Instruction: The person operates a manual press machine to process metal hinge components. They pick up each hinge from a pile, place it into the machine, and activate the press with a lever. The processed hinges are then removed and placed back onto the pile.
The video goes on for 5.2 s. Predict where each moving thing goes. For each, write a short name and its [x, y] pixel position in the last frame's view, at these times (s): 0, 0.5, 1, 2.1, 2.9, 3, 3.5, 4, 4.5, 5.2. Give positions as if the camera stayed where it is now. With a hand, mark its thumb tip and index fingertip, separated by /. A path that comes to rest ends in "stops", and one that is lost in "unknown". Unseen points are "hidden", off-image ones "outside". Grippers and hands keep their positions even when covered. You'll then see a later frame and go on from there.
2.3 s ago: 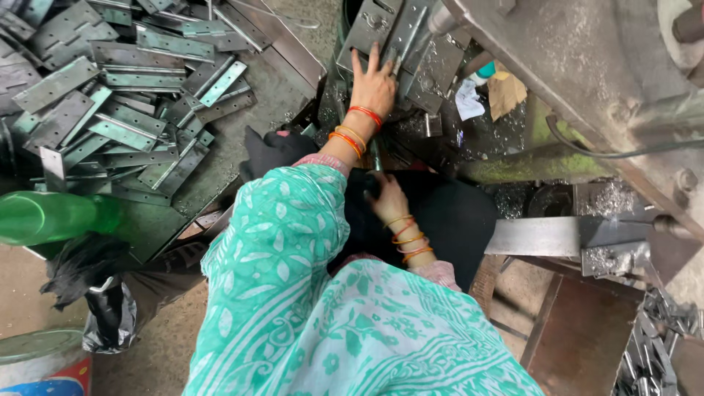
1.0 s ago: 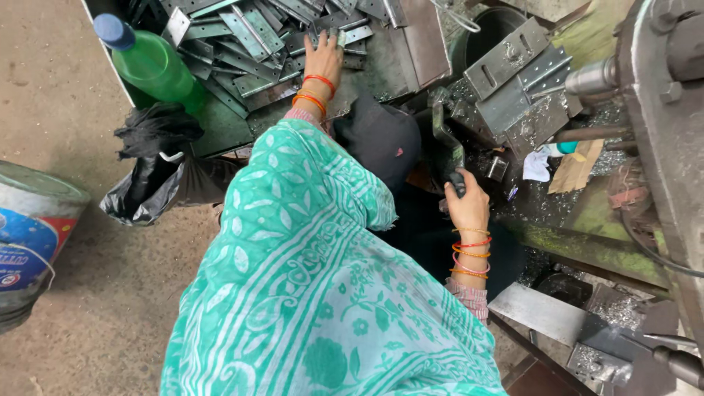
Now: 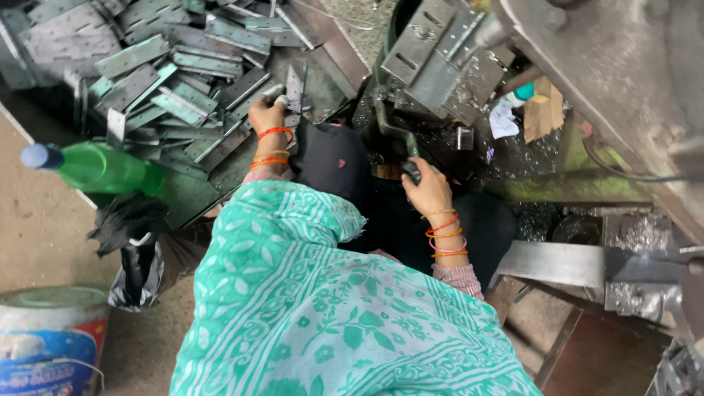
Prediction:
metal press lever with black grip: [408, 141] [409, 152] [410, 150] [401, 167] [404, 169] [407, 163] [407, 164] [403, 167] [407, 155] [406, 152]
steel hinge: [269, 97] [438, 72] [436, 75] [449, 58] [453, 59] [452, 57] [455, 54] [460, 46] [456, 45] [432, 85]
steel hinge: [295, 88] [280, 116] stops
left hand: [285, 93]/[280, 81] [416, 124]/[430, 97] [407, 119]/[434, 105] [435, 93]/[429, 80] [434, 90]/[438, 75] [435, 93]/[440, 69] [445, 78]/[446, 60] [443, 76]/[438, 64] [442, 76]/[444, 60] [416, 112]/[419, 101]
right hand: [404, 175]/[410, 160] [399, 182]/[408, 160] [397, 185]/[406, 161] [388, 197]/[395, 179] [389, 202]/[396, 183] [396, 199]/[405, 176] [394, 197]/[405, 181] [390, 199]/[396, 180] [401, 186]/[408, 169] [396, 180]/[405, 166]

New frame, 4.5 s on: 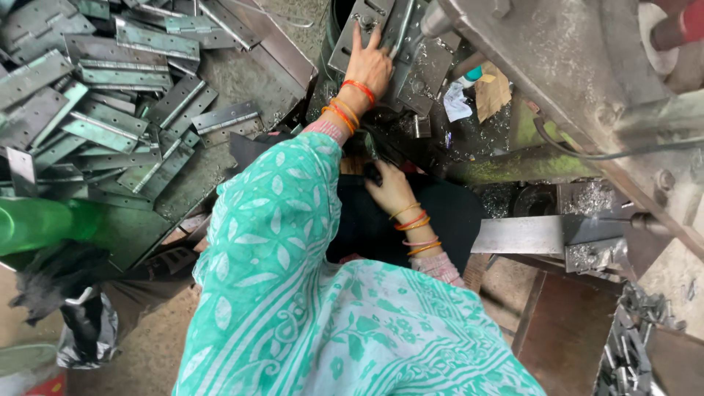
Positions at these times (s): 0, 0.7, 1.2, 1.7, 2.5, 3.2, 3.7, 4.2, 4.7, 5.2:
metal press lever with black grip: [368, 148] [367, 147] [372, 155] [372, 155] [371, 149] [370, 149] [367, 161] [365, 163] [373, 153] [371, 147]
steel hinge: [403, 31] [385, 75] [412, 88] [385, 75] [392, 62] [394, 56] [397, 46] [406, 37] [406, 33] [410, 27]
left hand: [393, 63]/[392, 46] [372, 104]/[373, 92] [387, 68]/[389, 56] [367, 114]/[364, 92] [380, 98]/[373, 84] [380, 89]/[378, 74] [380, 80]/[380, 65] [392, 68]/[389, 61] [394, 65]/[389, 55] [371, 68]/[364, 49]
right hand: [366, 181]/[371, 162] [361, 176]/[368, 160] [422, 110]/[429, 104] [378, 129]/[382, 101] [364, 182]/[371, 159] [369, 180]/[377, 160] [358, 197]/[365, 175] [353, 197]/[357, 177] [364, 187]/[372, 167] [370, 178]/[374, 158]

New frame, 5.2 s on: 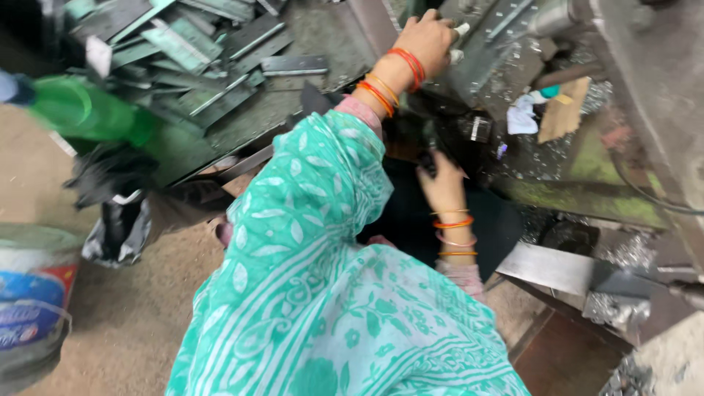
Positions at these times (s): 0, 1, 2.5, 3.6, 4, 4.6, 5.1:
metal press lever with black grip: [429, 137] [428, 130] [431, 136] [433, 132] [417, 152] [416, 153] [432, 133]
steel hinge: [295, 70] [350, 29] [483, 48] [487, 42] [488, 42] [502, 33] [502, 28]
left hand: [455, 56]/[454, 34] [328, 27]/outside [446, 88]/[457, 67] [467, 79]/[462, 62] [464, 74]/[462, 63] [474, 65]/[473, 58] [478, 53]/[481, 36]
right hand: [418, 168]/[428, 149] [417, 162]/[424, 148] [414, 169]/[430, 150] [424, 160]/[436, 144] [396, 183]/[408, 165] [392, 184]/[405, 165] [423, 163]/[434, 147]

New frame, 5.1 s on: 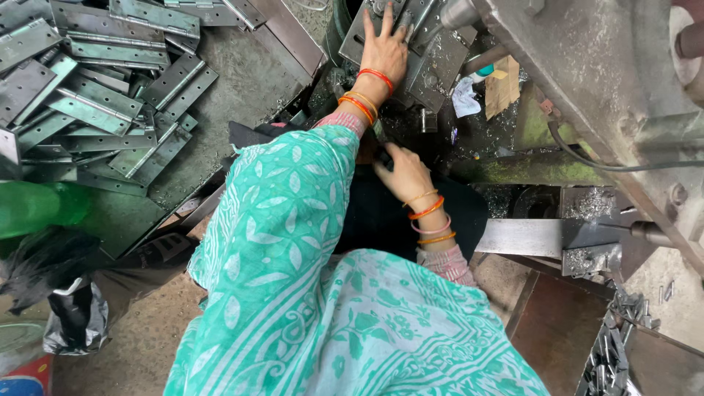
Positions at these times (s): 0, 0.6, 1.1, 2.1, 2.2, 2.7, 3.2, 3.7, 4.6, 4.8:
metal press lever with black grip: [380, 134] [373, 152] [378, 137] [382, 143] [382, 143] [378, 135] [375, 142] [370, 154] [377, 136] [370, 159]
steel hinge: [420, 20] [421, 19] [398, 66] [433, 74] [401, 75] [403, 54] [405, 49] [410, 38] [419, 22] [421, 23]
left hand: [405, 47]/[404, 30] [409, 43]/[411, 22] [378, 103]/[374, 93] [388, 61]/[394, 33] [381, 66]/[388, 41] [384, 90]/[389, 65] [393, 82]/[390, 59] [392, 73]/[387, 65] [405, 59]/[398, 46] [410, 50]/[402, 37]
right hand: [378, 166]/[386, 147] [359, 187]/[371, 165] [371, 165]/[378, 150] [438, 106]/[454, 88] [413, 113]/[417, 91] [377, 168]/[386, 141] [368, 180]/[377, 157] [358, 193]/[367, 170] [376, 171]/[383, 153] [358, 190]/[366, 167]

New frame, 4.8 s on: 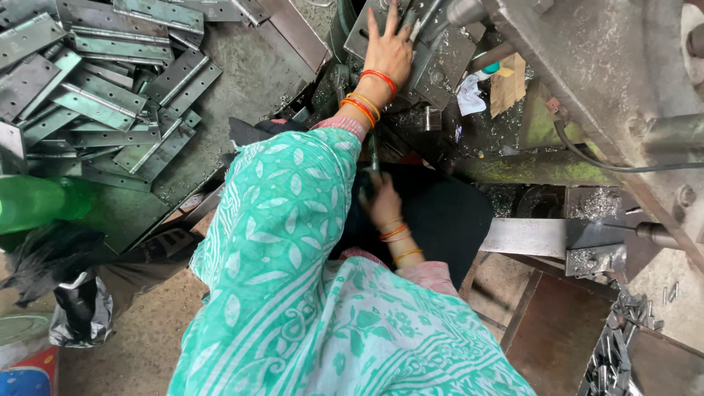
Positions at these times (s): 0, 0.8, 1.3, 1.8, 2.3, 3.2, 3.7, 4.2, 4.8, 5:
metal press lever with black grip: [374, 156] [377, 121] [377, 121] [379, 127] [380, 130] [381, 137] [380, 137] [378, 145] [374, 152] [382, 133]
steel hinge: [154, 147] [154, 147] [170, 139] [216, 93] [270, 21] [402, 59] [414, 43] [411, 42] [416, 32] [418, 31]
left hand: [416, 46]/[408, 33] [199, 107]/[192, 89] [211, 115]/[210, 103] [230, 85]/[227, 69] [273, 37]/[270, 8] [366, 118]/[389, 85] [384, 89]/[407, 66] [387, 73]/[394, 50] [393, 71]/[393, 62] [399, 65]/[397, 58]
right hand: [362, 187]/[370, 165] [387, 152]/[392, 136] [388, 153]/[392, 137] [383, 159]/[388, 142] [378, 164]/[383, 145] [375, 168]/[382, 149] [371, 178]/[381, 156] [368, 182]/[378, 157] [364, 192]/[373, 166] [380, 168]/[390, 147]

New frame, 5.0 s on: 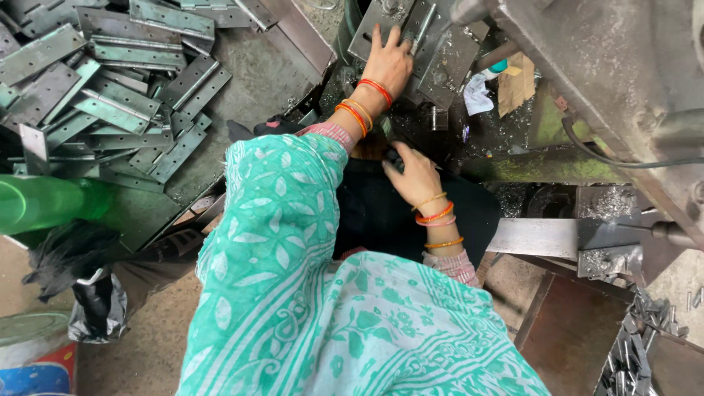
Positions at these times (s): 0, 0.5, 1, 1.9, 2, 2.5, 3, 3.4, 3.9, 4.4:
metal press lever with black grip: [388, 132] [380, 154] [378, 154] [386, 137] [386, 134] [386, 136] [391, 146] [391, 146] [391, 146] [382, 144]
steel hinge: [422, 30] [424, 33] [429, 23] [417, 38] [420, 31] [404, 69] [417, 87] [439, 74] [410, 55] [412, 49]
left hand: [404, 65]/[402, 58] [411, 67]/[409, 47] [420, 50]/[414, 28] [398, 87]/[398, 70] [401, 74]/[400, 58] [383, 104]/[383, 89] [398, 90]/[402, 74] [394, 55]/[393, 21] [394, 100]/[392, 72] [397, 85]/[400, 58]
right hand: [386, 167]/[396, 146] [366, 192]/[375, 169] [368, 187]/[377, 164] [382, 165]/[388, 147] [381, 166]/[390, 148] [381, 166]/[387, 147] [413, 133]/[430, 111] [438, 106]/[452, 92] [389, 154]/[400, 128] [372, 179]/[379, 157]

